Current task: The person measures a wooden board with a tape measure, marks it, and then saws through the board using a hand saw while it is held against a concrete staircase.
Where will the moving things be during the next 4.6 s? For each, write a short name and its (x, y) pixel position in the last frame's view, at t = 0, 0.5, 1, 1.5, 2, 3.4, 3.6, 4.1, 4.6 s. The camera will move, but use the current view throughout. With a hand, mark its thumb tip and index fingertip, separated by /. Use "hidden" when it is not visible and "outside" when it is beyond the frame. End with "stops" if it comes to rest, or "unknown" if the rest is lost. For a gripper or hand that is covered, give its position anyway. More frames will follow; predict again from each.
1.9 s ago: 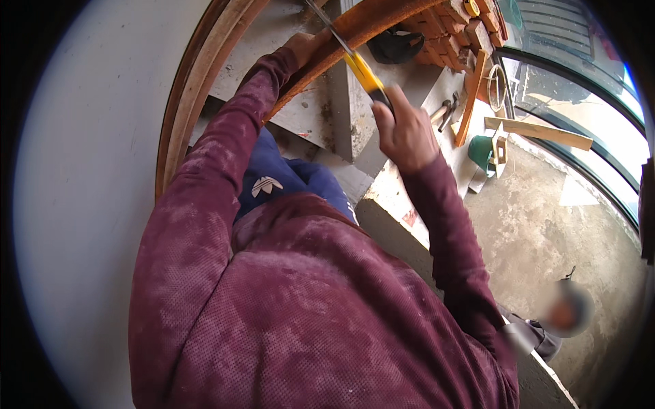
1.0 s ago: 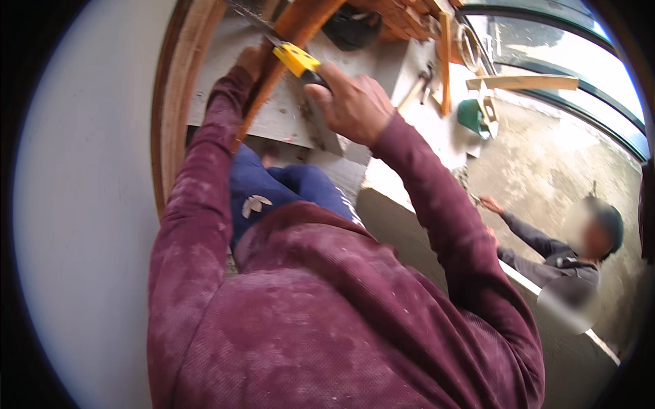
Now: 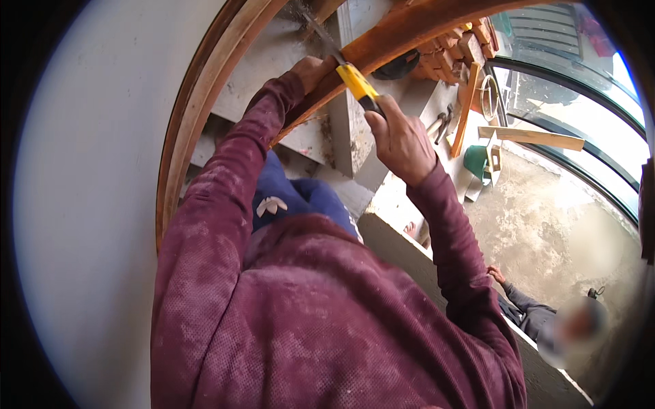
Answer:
hand saw with yellow and black handle: (342, 65) (337, 79) (351, 101) (322, 65) (311, 64) (330, 102) (318, 111) (324, 125) (306, 78)
long reddish-brown wooden board: (325, 86) (311, 91) (318, 76) (325, 71) (332, 69) (246, 128) (243, 135) (241, 137) (254, 120)
left hand: (335, 54)/(326, 69) (323, 67)/(321, 80) (330, 97)/(319, 80) (333, 84)/(323, 69) (335, 85)/(325, 69) (335, 77)/(326, 66) (330, 79)/(321, 67) (321, 84)/(313, 69) (315, 78)/(305, 70)
right hand: (376, 121)/(383, 115) (360, 128)/(370, 117) (380, 159)/(389, 148) (375, 114)/(383, 111) (380, 107)/(384, 105) (404, 121)/(398, 120) (399, 122)/(396, 123) (388, 130)/(384, 122) (364, 94)/(364, 95)

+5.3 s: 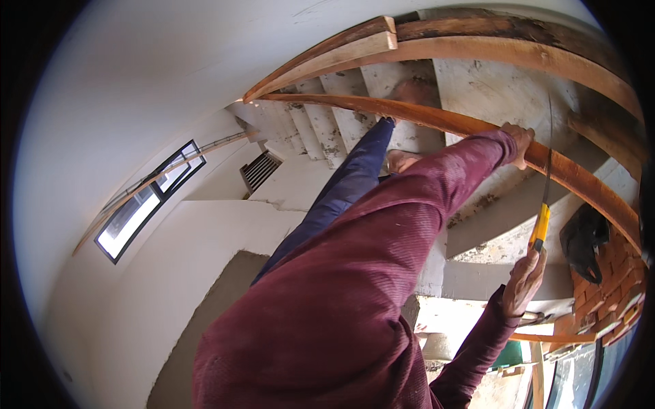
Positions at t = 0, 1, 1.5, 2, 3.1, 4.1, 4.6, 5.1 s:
hand saw with yellow and black handle: (545, 200) (575, 229) (519, 322) (524, 241) (522, 234) stops
long reddish-brown wooden board: (461, 125) (479, 121) (490, 123) (483, 112) (483, 178) (435, 141) (428, 106) (416, 112)
short reddish-brown wooden board: hidden hidden hidden hidden hidden (588, 375) (572, 279) (571, 233)
left hand: (523, 167)/(525, 140) (536, 160)/(534, 132) (514, 146)/(517, 119) (516, 149)/(526, 109) (533, 182)/(514, 178) (548, 182)/(524, 180) (552, 141)/(533, 124) (530, 168)/(535, 121)
right hand: (539, 251)/(531, 246) (559, 286)/(560, 282) (460, 343)/(472, 338) (494, 255)/(506, 257) unknown

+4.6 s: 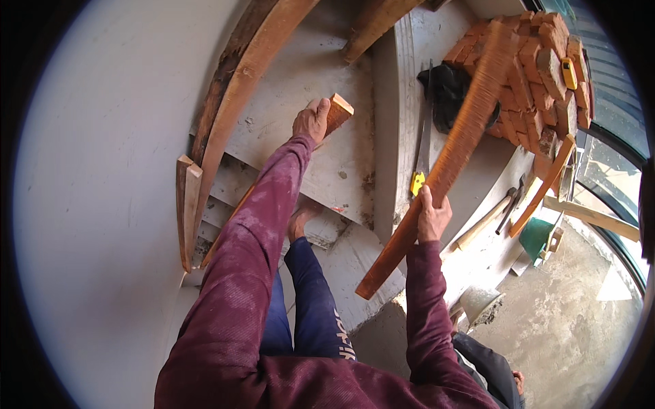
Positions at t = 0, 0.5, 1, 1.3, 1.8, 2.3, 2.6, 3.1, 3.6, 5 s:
long reddish-brown wooden board: (281, 164) (276, 176) (227, 232) stops
short reddish-brown wooden board: (448, 166) (419, 131) (395, 146) (380, 165) (388, 184) (285, 342) stops
left hand: (332, 99)/(321, 103) (345, 136)/(313, 102) (240, 262)/(223, 249) (127, 344)/(100, 376) unknown
right hand: (430, 186)/(432, 186) (423, 143)/(435, 150) (402, 144)/(433, 124) (395, 144)/(426, 116) (411, 134)/(427, 118) (320, 182)/(322, 162) (299, 206)/(304, 187) (268, 222)/(268, 205) (216, 212)/(215, 202) (228, 197)/(233, 186)

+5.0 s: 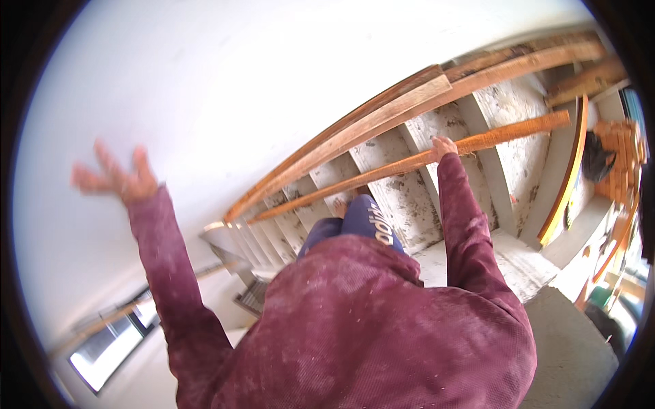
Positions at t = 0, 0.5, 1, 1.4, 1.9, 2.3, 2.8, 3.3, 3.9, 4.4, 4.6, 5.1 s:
pair of pale and dark wooden planks: (338, 135) (338, 135) (348, 134) (344, 138) (336, 162) (307, 193) (305, 221) (296, 223) (273, 227) (271, 228) (267, 227) (269, 196)
left hand: (143, 143)/(101, 138) (124, 155)/(81, 162) (135, 144)/(88, 154) (138, 144)/(94, 155) (223, 184)/(225, 173) (280, 200)/(302, 202) (294, 205)/(312, 199) (296, 206)/(311, 203) (266, 215)/(279, 212) (267, 213)/(277, 212) (261, 213)/(270, 211) (294, 239)/(293, 237)
right hand: (431, 135)/(433, 133) (434, 90)/(442, 86) (437, 85)/(445, 89) (444, 88)/(452, 90) (483, 112)/(483, 113) (489, 151)/(494, 140) (508, 205)/(517, 182) (469, 164)/(485, 171) (341, 203)/(371, 192) (322, 210)/(347, 201) (307, 204)/(327, 194) (338, 133)/(353, 124)

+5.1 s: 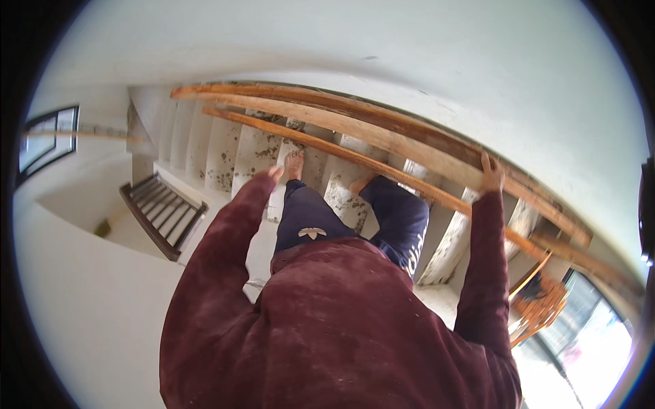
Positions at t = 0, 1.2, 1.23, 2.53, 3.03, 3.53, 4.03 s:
pair of pale and dark wooden planks: (358, 121) (405, 115) (405, 114) (417, 137) stops
left hand: (283, 174)/(278, 170) (259, 184)/(253, 176) (260, 187)/(254, 179) (603, 127)/(624, 122) (585, 107)/(614, 108) (563, 70)/(611, 81) (577, 193)/(598, 178)
right hand: (482, 154)/(485, 156) (456, 142)/(463, 141) (452, 145)/(460, 144) (377, 246)/(376, 240) (405, 265)/(404, 259) (424, 279)/(420, 271) (529, 298)/(526, 297)

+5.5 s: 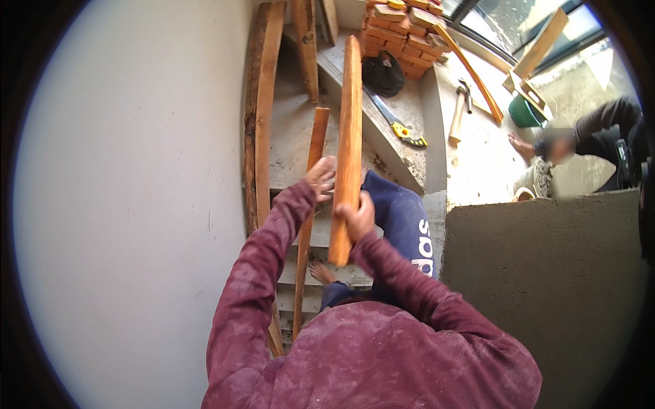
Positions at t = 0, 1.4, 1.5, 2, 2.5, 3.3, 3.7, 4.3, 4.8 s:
long reddish-brown wooden board: (309, 199) (322, 210) (323, 209) (319, 201) (320, 199) (314, 207) (315, 147) (284, 108) (323, 86)
short reddish-brown wooden board: (349, 153) (334, 168) (336, 167) (336, 169) (338, 167) (329, 127) (332, 52) (323, 33) (369, 23)
left hand: (329, 161)/(327, 161) (323, 242)/(306, 226) (324, 242)/(306, 227) (323, 242)/(306, 228) (323, 242)/(307, 225) (347, 179)/(325, 123) (371, 133)/(362, 88) (358, 168)/(338, 102) (368, 166)/(327, 88)
right hand: (342, 206)/(350, 195) (314, 187)/(329, 176) (315, 186)/(329, 174) (315, 184)/(329, 173) (317, 181)/(321, 174) (384, 44)/(385, 16) (334, 184)/(357, 130) (328, 203)/(342, 155) (317, 222)/(341, 164)

